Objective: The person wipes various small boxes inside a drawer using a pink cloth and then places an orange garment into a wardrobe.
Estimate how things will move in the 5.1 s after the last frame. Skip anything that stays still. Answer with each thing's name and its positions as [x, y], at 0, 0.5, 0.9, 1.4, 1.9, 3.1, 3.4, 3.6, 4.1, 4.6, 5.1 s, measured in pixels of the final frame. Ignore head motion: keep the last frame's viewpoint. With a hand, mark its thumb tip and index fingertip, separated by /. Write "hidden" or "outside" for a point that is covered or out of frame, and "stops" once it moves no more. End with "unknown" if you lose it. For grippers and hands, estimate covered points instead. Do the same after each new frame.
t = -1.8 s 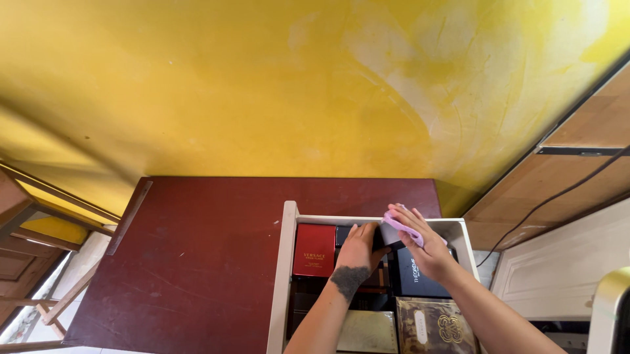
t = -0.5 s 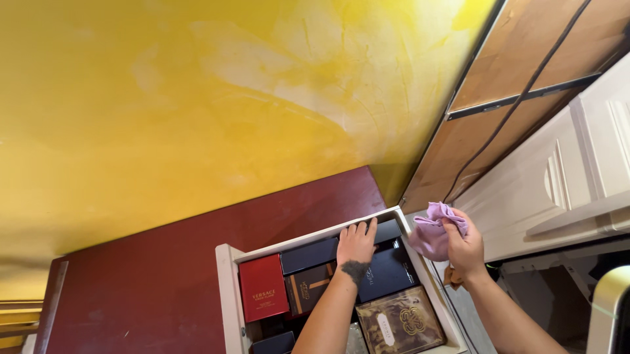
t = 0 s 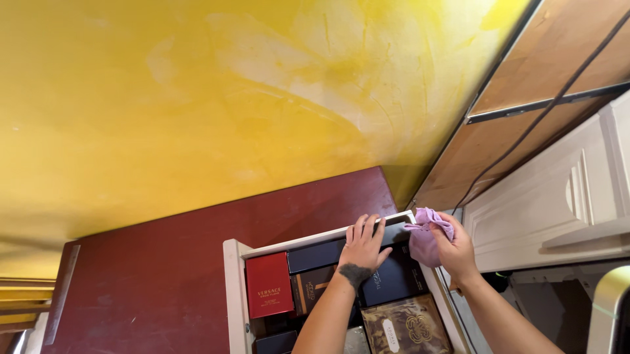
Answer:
pink cloth: [427, 236] [408, 231] [426, 230] [481, 255] [471, 261] [462, 261] [462, 264] [462, 263] [458, 256] [425, 265] [404, 286]
black box with ornate frame print: [394, 233] [376, 235] [387, 230] [432, 224] [425, 231] [419, 230] [420, 233] [419, 232] [416, 224] [385, 232] [377, 245]
navy box with white lettering: [392, 277] [392, 277] [392, 277] [392, 277] [392, 277] [392, 277] [392, 277] [392, 277] [392, 277] [391, 300] [378, 305]
left hand: [389, 251]/[381, 221] [373, 251]/[365, 226] [387, 246]/[379, 219] [375, 244]/[365, 238] [389, 247]/[365, 252] [382, 247]/[364, 244] [391, 253]/[368, 244] [391, 254]/[375, 249] [394, 261]/[384, 259] [392, 271]/[384, 258] [365, 286]/[365, 285]
right hand: [432, 226]/[430, 215] [400, 243]/[399, 212] [418, 242]/[416, 213] [469, 254]/[477, 230] [458, 261]/[467, 238] [450, 261]/[459, 238] [452, 263]/[461, 240] [451, 262]/[459, 239] [448, 255]/[456, 231] [422, 240]/[412, 237] [408, 259]/[401, 244]

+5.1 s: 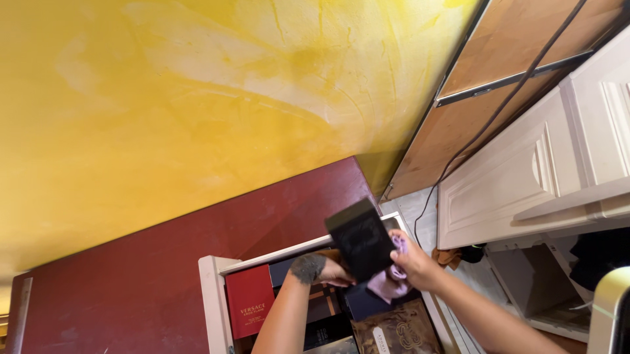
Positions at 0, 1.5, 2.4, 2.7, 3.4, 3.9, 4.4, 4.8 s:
pink cloth: [392, 277] [447, 235] [451, 235] [426, 219] [352, 251] [355, 268] [352, 267] [380, 249]
black box with ornate frame print: [361, 239] [413, 204] [413, 202] [388, 187] [311, 223] [317, 236] [314, 236] [339, 224]
white perfume box: hidden hidden [389, 243] [349, 260] [307, 333] [318, 326] [323, 326] [328, 329]
left hand: [353, 282]/[353, 279] [381, 249]/[381, 231] [388, 255]/[386, 226] [356, 260]/[344, 234] [349, 340]/[346, 304] [327, 339]/[324, 298] [334, 324]/[334, 294] [322, 287]/[294, 255]
right hand: [393, 250]/[385, 235] [439, 234]/[455, 212] [441, 233]/[459, 209] [419, 215]/[432, 191] [344, 243]/[351, 214] [351, 258]/[358, 232] [347, 258]/[356, 230] [375, 238]/[379, 216]

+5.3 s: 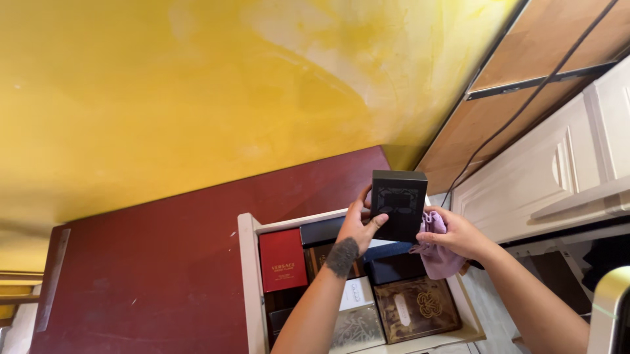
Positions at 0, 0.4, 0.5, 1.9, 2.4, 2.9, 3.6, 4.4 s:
pink cloth: [437, 248] [445, 245] [446, 245] [441, 243] [441, 244] [434, 255] [415, 218] [412, 227]
black box with ornate frame print: [398, 206] [403, 218] [405, 218] [406, 226] [396, 230] [396, 224] [387, 218] [387, 218]
navy box with white lettering: [397, 268] [397, 268] [397, 268] [397, 268] [397, 268] [397, 268] [401, 254] [402, 258]
left hand: [386, 217]/[371, 186] [389, 226]/[395, 202] [391, 234]/[396, 213] [391, 228]/[399, 217] [379, 237]/[382, 229] [384, 229]/[383, 221] [393, 246]/[389, 226] [381, 237]/[371, 246]
right hand: [422, 238]/[422, 212] [432, 225]/[433, 199] [433, 223]/[434, 204] [436, 219]/[434, 209] [437, 221]/[435, 211] [439, 281]/[416, 240] [412, 231]/[405, 221] [408, 257]/[401, 226]

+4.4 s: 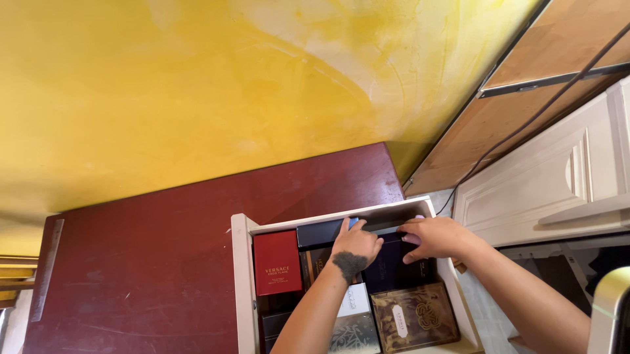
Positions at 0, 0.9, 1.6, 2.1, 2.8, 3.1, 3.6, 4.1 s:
pink cloth: [413, 232] [413, 227] [398, 232] [386, 233] [326, 259] [330, 262] [296, 281] [286, 269]
navy box with white lettering: [402, 264] [399, 263] [383, 257] stops
left hand: [381, 240]/[370, 248] [374, 248]/[373, 235] [389, 233]/[378, 204] [312, 244]/[308, 227] [258, 259]/[246, 230] [259, 258]/[248, 229] [261, 257]/[250, 228] [260, 253]/[252, 229]
right hand: [409, 263]/[403, 229] [397, 244]/[409, 233] [408, 231]/[391, 207] [381, 271]/[373, 239] [309, 288]/[305, 257] [331, 292]/[322, 267] [297, 296]/[292, 278] [283, 297]/[270, 270]

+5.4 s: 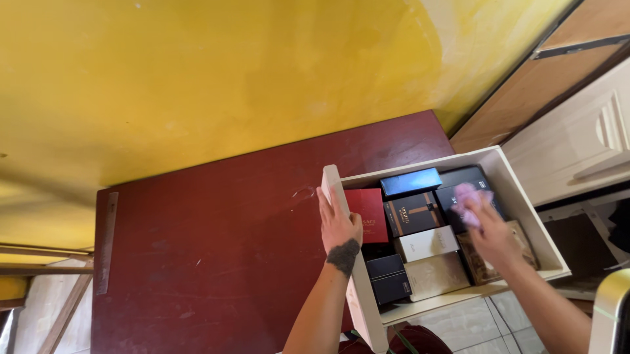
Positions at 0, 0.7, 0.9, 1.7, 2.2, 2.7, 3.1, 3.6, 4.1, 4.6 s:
pink cloth: [470, 203] [366, 167] [430, 158] [511, 163] [525, 218] [556, 283] [564, 309] [517, 302] [419, 316] [346, 302]
left hand: [351, 214]/[329, 186] [363, 225]/[332, 201] [360, 218]/[332, 190] [473, 196]/[469, 167] [501, 211]/[502, 178] [520, 263]/[527, 235] [486, 288]/[490, 263] [422, 277]/[414, 249] [352, 282]/[334, 258] [326, 299]/[315, 278]
right hand: [465, 225]/[461, 201] [375, 183]/[363, 163] [434, 176]/[426, 155] [516, 182]/[509, 161] [530, 241]/[533, 214] [554, 309]/[560, 283] [571, 333]/[568, 306] [516, 326]/[510, 301] [429, 352]/[416, 323] [360, 337]/[340, 314]

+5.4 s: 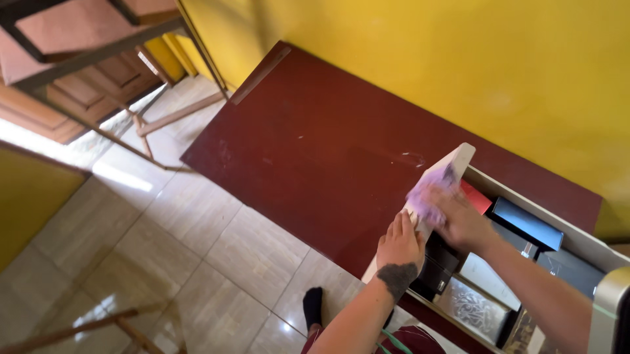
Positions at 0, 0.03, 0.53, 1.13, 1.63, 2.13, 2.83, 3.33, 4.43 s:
pink cloth: [431, 193] [436, 181] [433, 189] [429, 197] [441, 182] [409, 172] [357, 157] [339, 192] [345, 210]
left hand: [421, 234]/[403, 212] [421, 233]/[403, 210] [422, 232]/[396, 210] [423, 231]/[399, 208] [426, 229]/[407, 209] [402, 220]/[395, 208] [325, 190]/[322, 181] [332, 187]/[331, 179] [322, 228]/[326, 218]
right hand: [431, 215]/[426, 190] [433, 204]/[430, 180] [437, 215]/[427, 190] [432, 231]/[418, 205] [436, 214]/[427, 190] [407, 187]/[401, 167] [361, 156]/[363, 150] [340, 185]/[338, 179] [354, 228]/[350, 224]

